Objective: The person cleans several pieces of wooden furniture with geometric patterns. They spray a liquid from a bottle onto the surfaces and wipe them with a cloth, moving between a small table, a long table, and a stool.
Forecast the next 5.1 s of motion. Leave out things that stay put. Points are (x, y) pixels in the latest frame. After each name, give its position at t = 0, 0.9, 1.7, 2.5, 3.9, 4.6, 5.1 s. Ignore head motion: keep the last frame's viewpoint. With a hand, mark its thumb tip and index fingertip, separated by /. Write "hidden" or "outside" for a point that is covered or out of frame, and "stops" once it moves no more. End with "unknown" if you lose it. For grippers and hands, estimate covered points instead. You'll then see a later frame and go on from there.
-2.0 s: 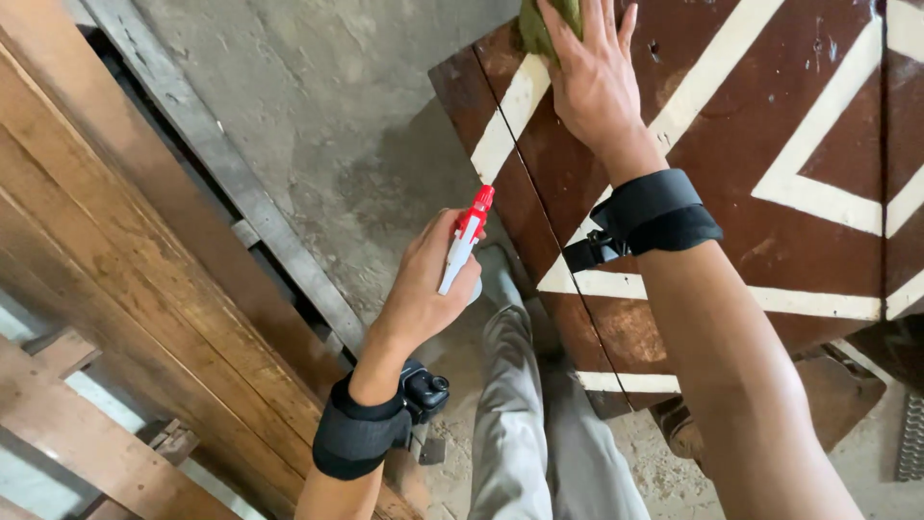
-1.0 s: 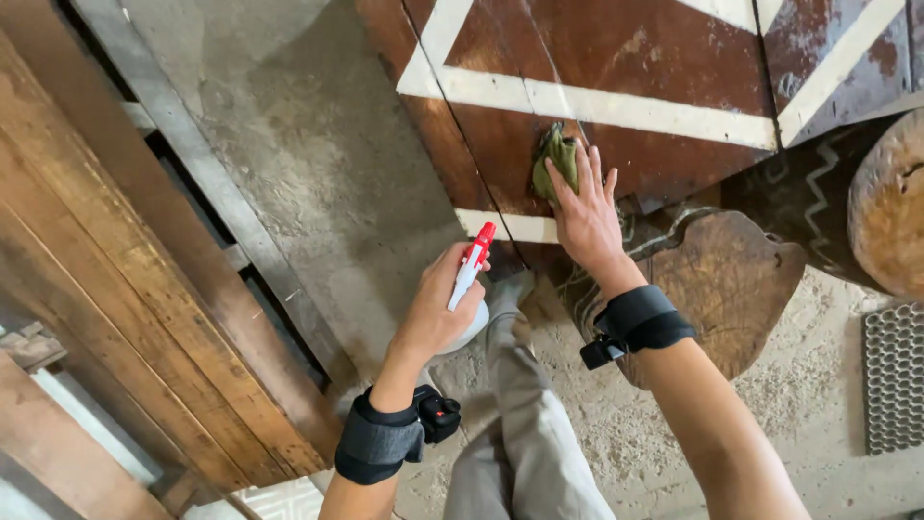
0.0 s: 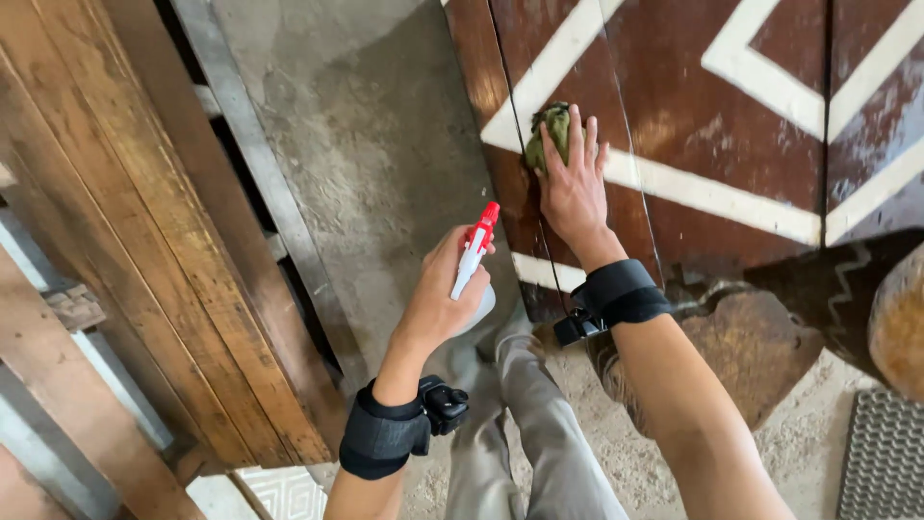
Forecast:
white spray bottle with red nozzle: (471, 280) (346, 38) (441, 251) (495, 409) outside outside outside
olive green cloth: (550, 137) outside (467, 115) (518, 280) outside outside outside
left hand: (477, 264)/(483, 237) (353, 31)/(356, 5) (446, 234)/(453, 207) (501, 393)/(506, 371) outside outside outside
right hand: (541, 174)/(544, 123) outside (492, 162)/(456, 121) (534, 317)/(511, 284) outside outside unknown

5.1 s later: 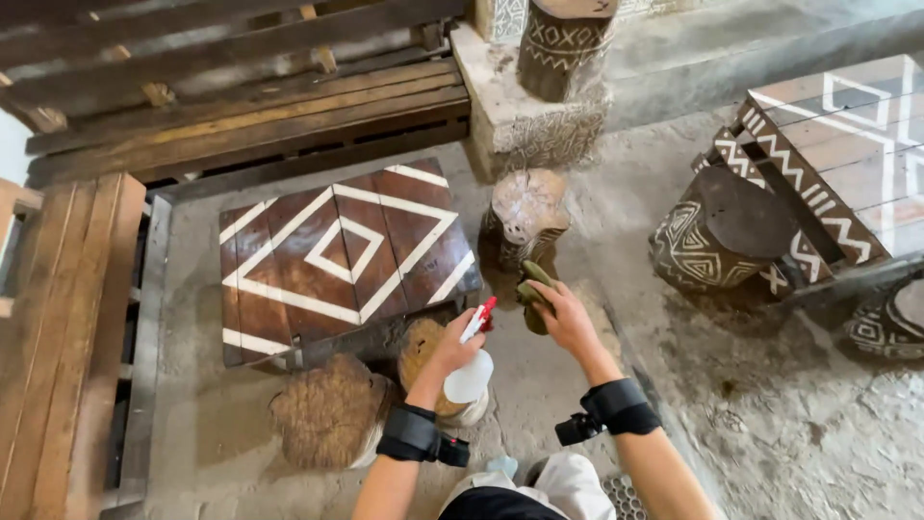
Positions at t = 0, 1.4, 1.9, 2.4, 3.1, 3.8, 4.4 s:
white spray bottle with red nozzle: (469, 364) (628, 106) (631, 50) (622, 14) (582, 22) (580, 24) (573, 16)
olive green cloth: (537, 296) (684, 27) outside outside outside outside outside
left hand: (482, 336)/(486, 316) (637, 83)/(636, 71) (633, 27)/(629, 16) outside outside/(578, 3) (577, 1)/(572, 7) outside
right hand: (536, 304)/(531, 280) (685, 29)/(680, 12) outside outside outside outside outside

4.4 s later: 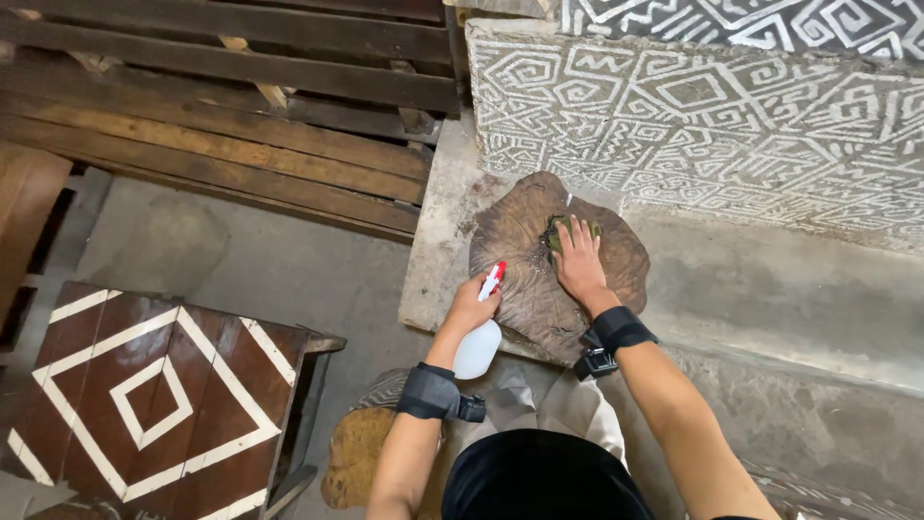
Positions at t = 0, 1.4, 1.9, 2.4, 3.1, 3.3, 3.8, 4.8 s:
white spray bottle with red nozzle: (479, 334) (482, 330) (470, 325) (482, 307) (568, 267) (598, 266) (626, 280) (632, 270)
olive green cloth: (572, 238) (573, 239) (504, 223) (512, 263) (509, 271) (508, 270) (516, 236) (530, 208)
left hand: (499, 290)/(495, 276) (491, 285)/(486, 278) (475, 281)/(471, 272) (484, 263)/(476, 244) (552, 247)/(533, 218) (557, 291)/(522, 256) (550, 254)/(529, 213) (558, 214)/(536, 177)
right hand: (554, 253)/(559, 221) (570, 245)/(562, 213) (506, 241)/(488, 213) (519, 294)/(491, 266) (558, 255)/(554, 238) (583, 247)/(588, 222) (608, 254)/(605, 221) (609, 236)/(603, 218)

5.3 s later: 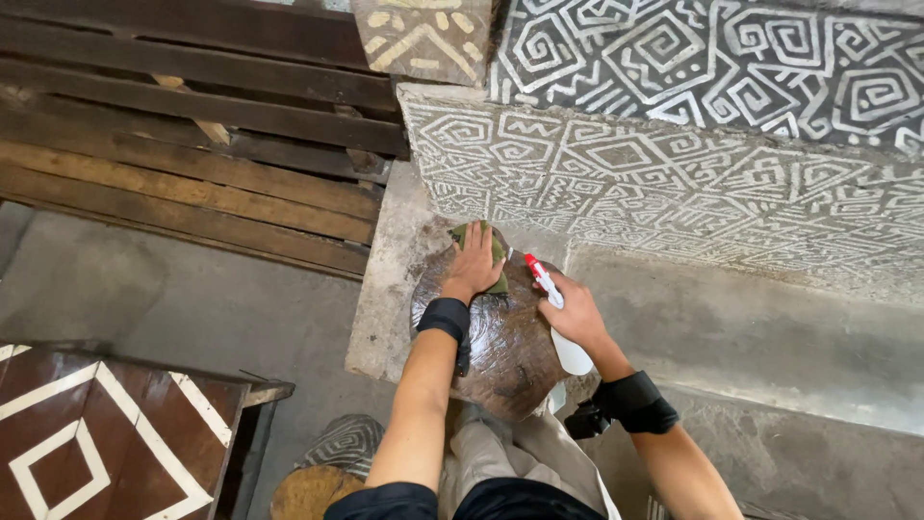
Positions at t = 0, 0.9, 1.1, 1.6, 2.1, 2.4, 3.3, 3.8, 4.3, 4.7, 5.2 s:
white spray bottle with red nozzle: (564, 332) (535, 345) (533, 363) (538, 392) (541, 404) (537, 407) (606, 442) (635, 454) (632, 441) (626, 427) (645, 409)
olive green cloth: (481, 256) (430, 317) (423, 329) (425, 331) (474, 350) (445, 362) (458, 369) (510, 387) (470, 390) (457, 362) (508, 346)
left hand: (504, 260)/(487, 225) (442, 337)/(438, 298) (436, 348)/(430, 308) (435, 350)/(435, 311) (476, 368)/(492, 339) (446, 388)/(459, 353) (478, 392)/(470, 357) (532, 408)/(524, 377) (479, 407)/(474, 369) (469, 369)/(459, 334) (527, 358)/(525, 322)
right hand: (545, 301)/(538, 276) (509, 334)/(496, 308) (498, 347)/(492, 328) (513, 370)/(502, 348) (515, 376)/(507, 347) (510, 381)/(503, 355) (572, 427)/(560, 410) (602, 438)/(583, 409) (597, 420)/(578, 392) (597, 399)/(583, 372) (621, 380)/(611, 358)

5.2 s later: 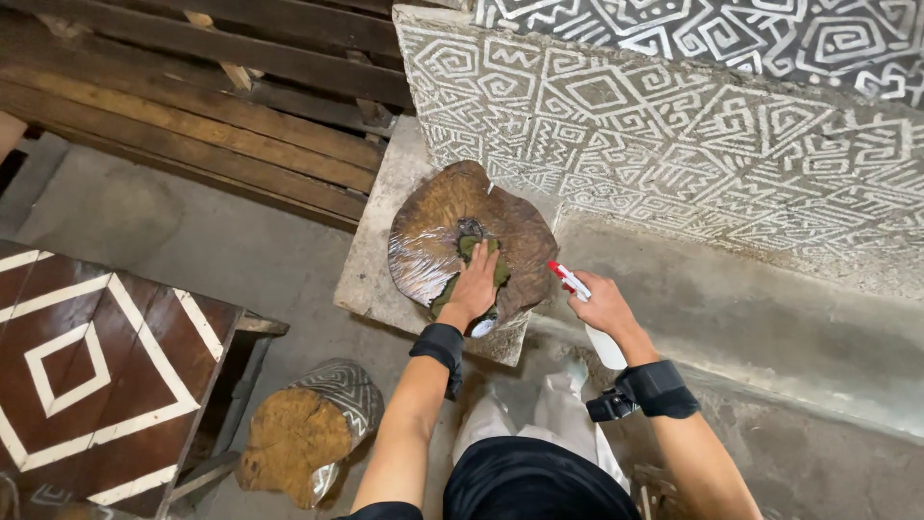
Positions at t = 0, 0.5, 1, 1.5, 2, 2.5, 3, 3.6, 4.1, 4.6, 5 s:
white spray bottle with red nozzle: (593, 326) (625, 271) (615, 250) (629, 246) (594, 248) (551, 245) (529, 225) (526, 219) (524, 218) (523, 218) (533, 239)
olive green cloth: (476, 270) (526, 273) (516, 264) (502, 219) (522, 260) (454, 273) (415, 223) (481, 178) (451, 186) (408, 228) (423, 275)
left hand: (493, 283)/(495, 248) (557, 286)/(552, 249) (535, 269)/(521, 235) (521, 223)/(509, 193) (548, 276)/(546, 241) (466, 300)/(467, 259) (429, 238)/(422, 203) (488, 199)/(494, 167) (449, 207)/(459, 176) (426, 251)/(416, 217) (451, 293)/(431, 264)
right hand: (574, 297)/(568, 279) (594, 255)/(576, 236) (582, 238)/(565, 224) (603, 226)/(587, 205) (565, 233)/(547, 216) (517, 230)/(500, 211) (512, 209)/(511, 184) (527, 210)/(524, 182) (527, 214)/(519, 186) (523, 207)/(515, 179) (532, 225)/(522, 200)

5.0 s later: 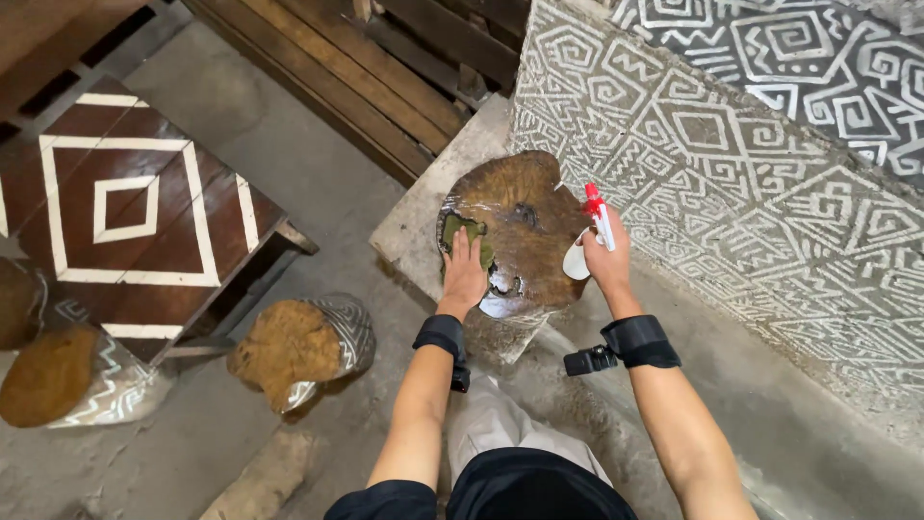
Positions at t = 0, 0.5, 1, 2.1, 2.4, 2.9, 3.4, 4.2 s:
white spray bottle with red nozzle: (585, 247) (638, 311) (658, 328) (589, 239) (579, 235) (573, 262) (615, 317) (581, 247)
olive green cloth: (465, 244) (506, 282) (557, 277) (535, 184) (501, 190) (465, 225) (481, 271) (490, 231)
left hand: (484, 271)/(476, 237) (527, 314)/(520, 278) (571, 296)/(580, 267) (537, 189)/(554, 158) (504, 195)/(512, 158) (476, 240)/(470, 203) (499, 290)/(487, 253) (506, 243)/(498, 208)
right hand: (589, 233)/(589, 206) (635, 292)/(629, 261) (650, 304)/(640, 277) (593, 225)/(595, 196) (580, 221)/(580, 192) (568, 239)/(563, 209) (598, 290)/(583, 270) (574, 227)/(578, 204)

